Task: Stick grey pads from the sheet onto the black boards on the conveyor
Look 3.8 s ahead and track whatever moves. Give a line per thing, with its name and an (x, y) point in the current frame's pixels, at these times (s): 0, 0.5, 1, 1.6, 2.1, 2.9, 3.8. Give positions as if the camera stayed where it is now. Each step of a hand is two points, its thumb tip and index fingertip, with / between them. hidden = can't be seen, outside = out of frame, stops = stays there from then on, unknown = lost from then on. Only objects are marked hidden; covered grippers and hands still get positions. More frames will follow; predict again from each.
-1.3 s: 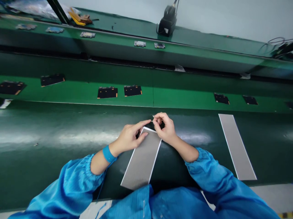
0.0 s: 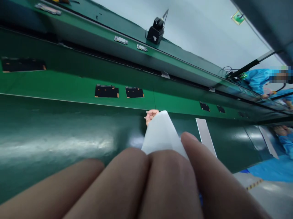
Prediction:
white-edged sheet of grey pads: hidden hidden (127, 168) (126, 165) (128, 163) stops
right hand: (144, 116)/(147, 114) (145, 116)/(147, 114) (150, 112)/(155, 108) (150, 101)/(147, 92) (154, 101)/(152, 94) (149, 101)/(152, 95) (153, 105)/(153, 105)

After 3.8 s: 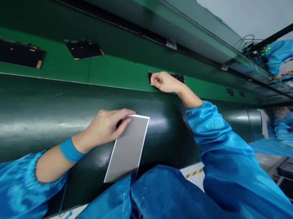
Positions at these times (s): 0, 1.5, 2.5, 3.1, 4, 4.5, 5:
white-edged sheet of grey pads: (128, 148) (127, 140) (122, 145) stops
left hand: (129, 119)/(134, 116) (132, 115)/(129, 109) (134, 115)/(131, 115) stops
right hand: (154, 85)/(153, 86) (140, 110)/(138, 112) (142, 113)/(141, 110) (143, 82)/(142, 76) (150, 75)/(147, 69) (155, 76)/(152, 70) (159, 76)/(161, 66)

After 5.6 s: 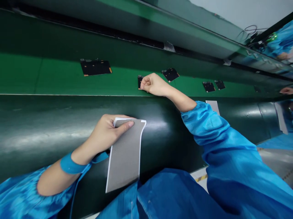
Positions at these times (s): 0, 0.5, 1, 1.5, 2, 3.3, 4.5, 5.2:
right hand: (143, 89)/(142, 90) (151, 89)/(148, 91) (156, 90)/(155, 92) (148, 98)/(151, 99) (142, 117)/(144, 122) (143, 80)/(140, 74) (145, 93)/(147, 82) (142, 90)/(148, 92)

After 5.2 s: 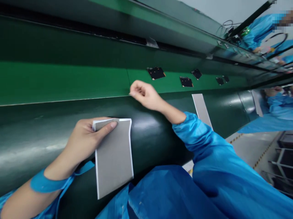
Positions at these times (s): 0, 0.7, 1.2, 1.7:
small grey adhesive pad: hidden (112, 99) (107, 102) (113, 94)
left hand: (120, 123)/(117, 125) (114, 118)/(111, 120) (117, 118)/(113, 120) unknown
right hand: (125, 90)/(132, 92) (121, 115)/(114, 102) (118, 114)/(104, 107) (119, 108)/(114, 97)

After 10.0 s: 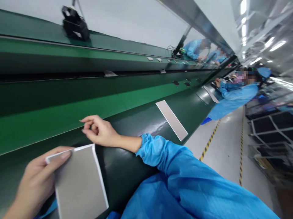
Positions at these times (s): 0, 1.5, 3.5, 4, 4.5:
white-edged sheet of grey pads: (81, 184) (78, 214) (95, 206) (95, 205) (102, 198)
small grey adhesive pad: (81, 120) outside hidden hidden hidden
left hand: (74, 147)/(75, 153) (89, 163)/(89, 167) (101, 167)/(96, 151) (101, 171)/(96, 157) (106, 164)/(105, 151)
right hand: (83, 131)/(83, 121) outside outside outside outside

